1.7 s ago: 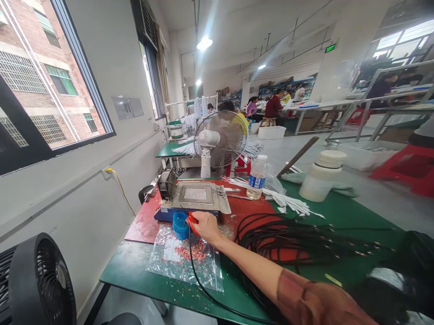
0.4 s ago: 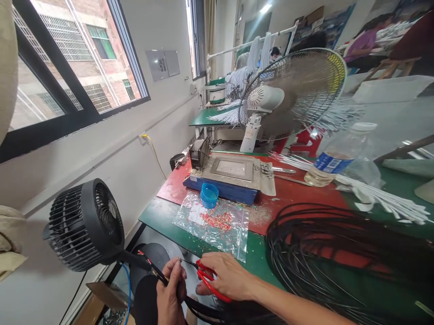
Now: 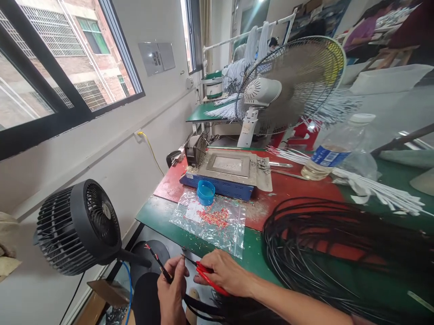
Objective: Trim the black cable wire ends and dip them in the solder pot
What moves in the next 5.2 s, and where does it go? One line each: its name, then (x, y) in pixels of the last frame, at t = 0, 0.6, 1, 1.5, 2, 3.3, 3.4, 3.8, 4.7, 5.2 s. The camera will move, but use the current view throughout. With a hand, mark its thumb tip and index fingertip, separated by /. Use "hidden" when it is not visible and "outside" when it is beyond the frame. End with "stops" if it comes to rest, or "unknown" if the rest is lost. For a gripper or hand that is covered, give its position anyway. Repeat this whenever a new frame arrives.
red-handled scissors: (207, 276) (216, 248) (216, 256) (219, 259) (219, 258) (218, 263) (218, 262) (219, 261) (219, 266) (216, 262)
bunch of black cables: (167, 277) (179, 267) (186, 269) (186, 267) (187, 267) (186, 267) (186, 267) (188, 268) (188, 272) (183, 267)
single black cable: (191, 262) (200, 255) (204, 262) (204, 263) (204, 260) (201, 262) (202, 263) (205, 264) (205, 265) (201, 262)
left hand: (182, 259)/(183, 261) (195, 255)/(196, 252) (200, 258)/(204, 261) (200, 258)/(206, 270) (201, 256)/(206, 268) (196, 256)/(202, 271) (198, 257)/(203, 270) (202, 259)/(207, 275) (203, 266)/(207, 278) (195, 256)/(197, 257)
right hand: (195, 278)/(213, 281) (202, 247)/(210, 263) (204, 255)/(209, 267) (204, 253)/(210, 271) (204, 252)/(209, 270) (203, 256)/(208, 276) (203, 253)/(209, 276) (203, 252)/(211, 276) (203, 259)/(212, 279) (202, 269)/(211, 271)

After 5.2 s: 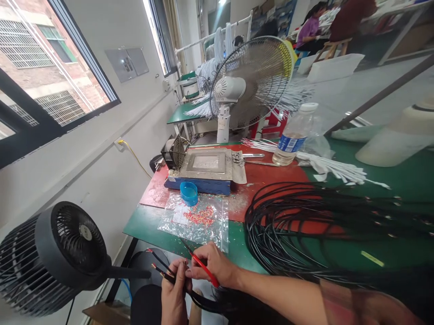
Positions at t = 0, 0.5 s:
red-handled scissors: (201, 265) (201, 255)
right hand: (188, 276)/(199, 275) (188, 253)/(195, 270)

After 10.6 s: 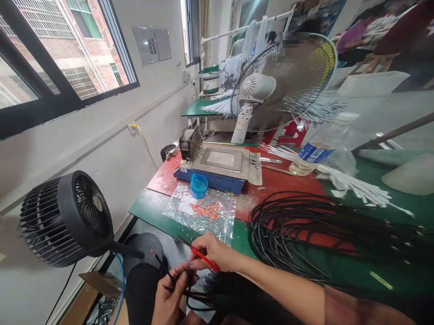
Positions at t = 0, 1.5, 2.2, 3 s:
red-handled scissors: (201, 255) (210, 228) (208, 238) (211, 239)
bunch of black cables: (172, 283) (177, 245) (182, 248) (185, 249)
single black cable: (189, 274) (193, 236) (195, 242) (198, 243)
left hand: (186, 273)/(191, 265) (191, 236)/(191, 231) (195, 240)/(194, 238) (195, 240)/(199, 248)
right hand: (190, 267)/(194, 265) (199, 226)/(204, 242) (197, 239)/(206, 248) (198, 232)/(203, 252)

